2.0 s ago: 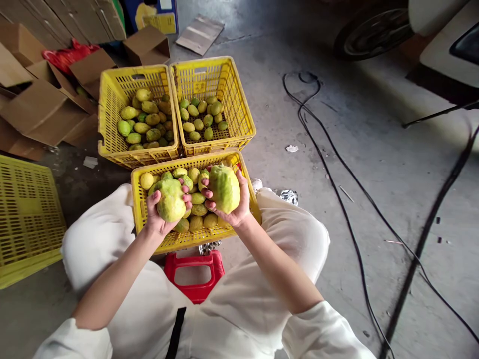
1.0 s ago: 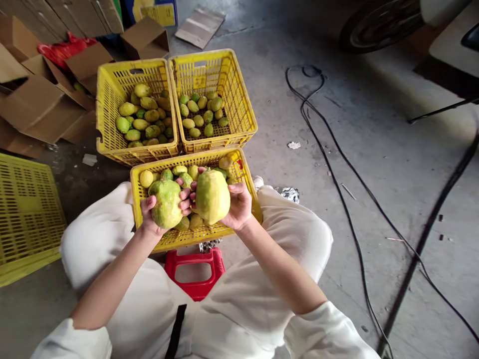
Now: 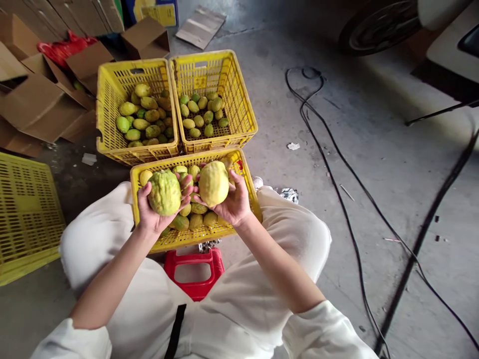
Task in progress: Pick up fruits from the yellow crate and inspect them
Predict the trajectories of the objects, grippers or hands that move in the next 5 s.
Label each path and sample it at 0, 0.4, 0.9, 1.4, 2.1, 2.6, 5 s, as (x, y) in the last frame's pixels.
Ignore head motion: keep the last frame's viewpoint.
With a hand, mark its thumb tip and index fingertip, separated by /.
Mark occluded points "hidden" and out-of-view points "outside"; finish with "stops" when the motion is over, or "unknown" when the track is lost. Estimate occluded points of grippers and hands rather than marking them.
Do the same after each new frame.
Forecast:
bumpy green citron: (165, 192) (163, 192) (167, 188) (160, 197) (154, 207) (169, 204) (203, 115)
large yellow-green citron: (213, 183) (214, 186) (220, 176) (217, 183) (217, 182) (216, 184) hidden
left hand: (151, 175)/(172, 176) (148, 173)/(173, 178) (152, 172)/(173, 170) (142, 169)/(169, 180) (135, 173)/(161, 192) (148, 172)/(174, 179) (173, 125)/(191, 124)
right hand: (225, 169)/(205, 168) (220, 175)/(200, 174) (227, 165)/(210, 166) (231, 171)/(210, 171) (232, 170)/(210, 168) (225, 177)/(205, 175) (199, 222)/(196, 225)

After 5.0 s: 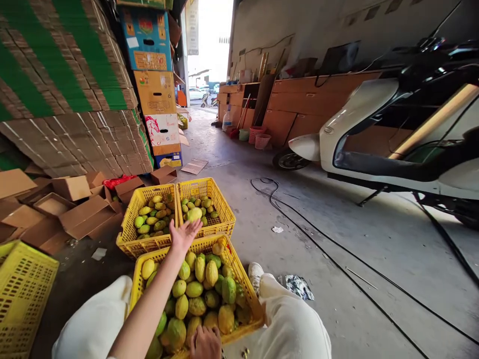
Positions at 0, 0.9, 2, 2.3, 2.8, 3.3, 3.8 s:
oblong yellow citron: hidden hidden (206, 269) (230, 241) (248, 258) (237, 262) (211, 274)
small yellow citron: hidden hidden hidden hidden (181, 308) (161, 259) (168, 267)
left hand: (177, 221)/(188, 220) (178, 340)/(177, 338) (178, 348)/(181, 353) (181, 339)/(176, 329) (187, 305)/(183, 302) (164, 253)/(170, 251) (171, 252)/(172, 254)
right hand: (196, 333)/(193, 338) (198, 340)/(197, 348) (212, 250)/(210, 259) (233, 233)/(225, 228) (250, 245)/(242, 241) (240, 246)/(231, 241) (210, 254)/(204, 256)

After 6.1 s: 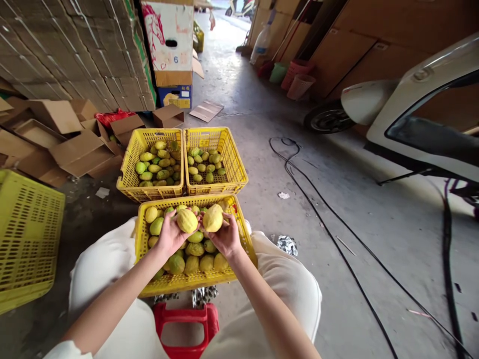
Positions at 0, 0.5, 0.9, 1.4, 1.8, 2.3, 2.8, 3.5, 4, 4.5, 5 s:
oblong yellow citron: (213, 218) (212, 220) (217, 223) (216, 217) (213, 213) (216, 216) (215, 218) (214, 216) (217, 218) (219, 215) (225, 214)
small yellow citron: (186, 220) (187, 223) (185, 211) (182, 214) (181, 213) (182, 215) (185, 211) (184, 211) (183, 213) (182, 213) (182, 208)
left hand: (181, 211)/(188, 206) (186, 211)/(192, 213) (177, 208)/(186, 199) (179, 205)/(186, 202) (182, 204)/(188, 204) (183, 207)/(186, 203) (178, 207)/(185, 199) (176, 204)/(185, 200) (176, 205)/(185, 201) (182, 206)/(184, 203) (175, 202)/(182, 199)
right hand: (220, 211)/(211, 210) (219, 211)/(209, 211) (220, 215)/(212, 210) (222, 211)/(214, 209) (222, 210)/(214, 206) (226, 210)/(215, 209) (225, 210)/(215, 210) (225, 209)/(214, 207) (224, 210)/(213, 208) (223, 207)/(216, 201) (229, 203)/(220, 201)

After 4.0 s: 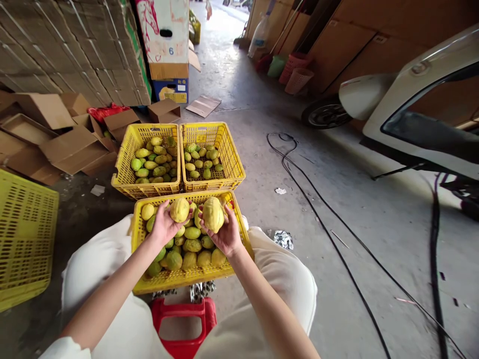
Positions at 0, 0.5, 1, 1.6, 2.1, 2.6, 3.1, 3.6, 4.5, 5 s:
oblong yellow citron: (213, 214) (216, 211) (222, 210) (220, 209) (220, 206) (213, 208) (215, 213) (213, 217) (214, 209) (213, 212)
left hand: (172, 202)/(181, 198) (178, 203)/(180, 200) (171, 199)/(178, 195) (173, 199)/(179, 197) (176, 199)/(180, 195) (175, 201)/(182, 198) (180, 204)/(183, 200) (187, 205)/(187, 202) (165, 197)/(171, 193) (177, 203)/(179, 201)

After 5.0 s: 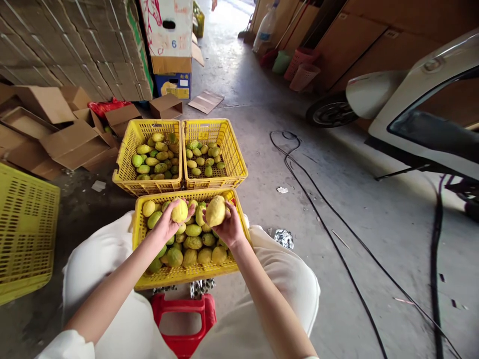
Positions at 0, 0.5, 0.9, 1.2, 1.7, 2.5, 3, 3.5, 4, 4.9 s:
oblong yellow citron: (216, 210) (226, 210) (222, 219) (217, 214) (214, 215) (208, 211) (213, 214) (219, 212) (210, 209) (218, 211)
small yellow citron: (179, 211) (181, 207) (178, 207) (182, 204) (178, 208) (183, 208) (179, 209) (172, 200) (176, 201) (176, 207)
left hand: (179, 200)/(181, 199) (180, 200)/(182, 196) (177, 197)/(183, 197) (177, 197)/(183, 193) (177, 198)/(182, 196) (178, 200)/(184, 197) (183, 203)/(186, 200) (168, 193)/(173, 192) (169, 198)/(175, 189) (179, 197)/(181, 196)
right hand: (222, 201)/(215, 201) (234, 201)/(221, 197) (226, 210)/(219, 201) (224, 200)/(215, 202) (216, 202)/(210, 206) (215, 208)/(210, 202) (219, 204)/(211, 204) (220, 203)/(215, 202) (215, 205)/(213, 204) (219, 206)/(214, 203)

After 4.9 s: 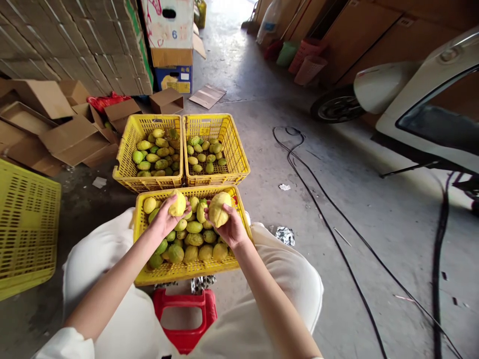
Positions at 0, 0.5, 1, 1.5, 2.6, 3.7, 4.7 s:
small yellow citron: (177, 204) (182, 201) (182, 206) (182, 209) (188, 205) stops
left hand: (180, 194)/(181, 193) (177, 196)/(182, 189) (180, 197)/(185, 193) (182, 198)/(187, 198) (183, 199)/(189, 196) (186, 201)/(189, 200) (181, 199)/(191, 196)
right hand: (220, 204)/(215, 200) (227, 196)/(220, 195) (219, 204)/(212, 200) (217, 205)/(211, 199) (223, 201)/(213, 198) (217, 204)/(214, 200) (222, 205)/(217, 194)

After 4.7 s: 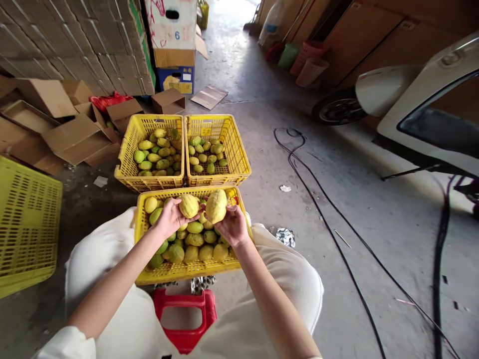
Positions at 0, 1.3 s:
right hand: (224, 205)/(219, 195) (222, 203)/(217, 205)

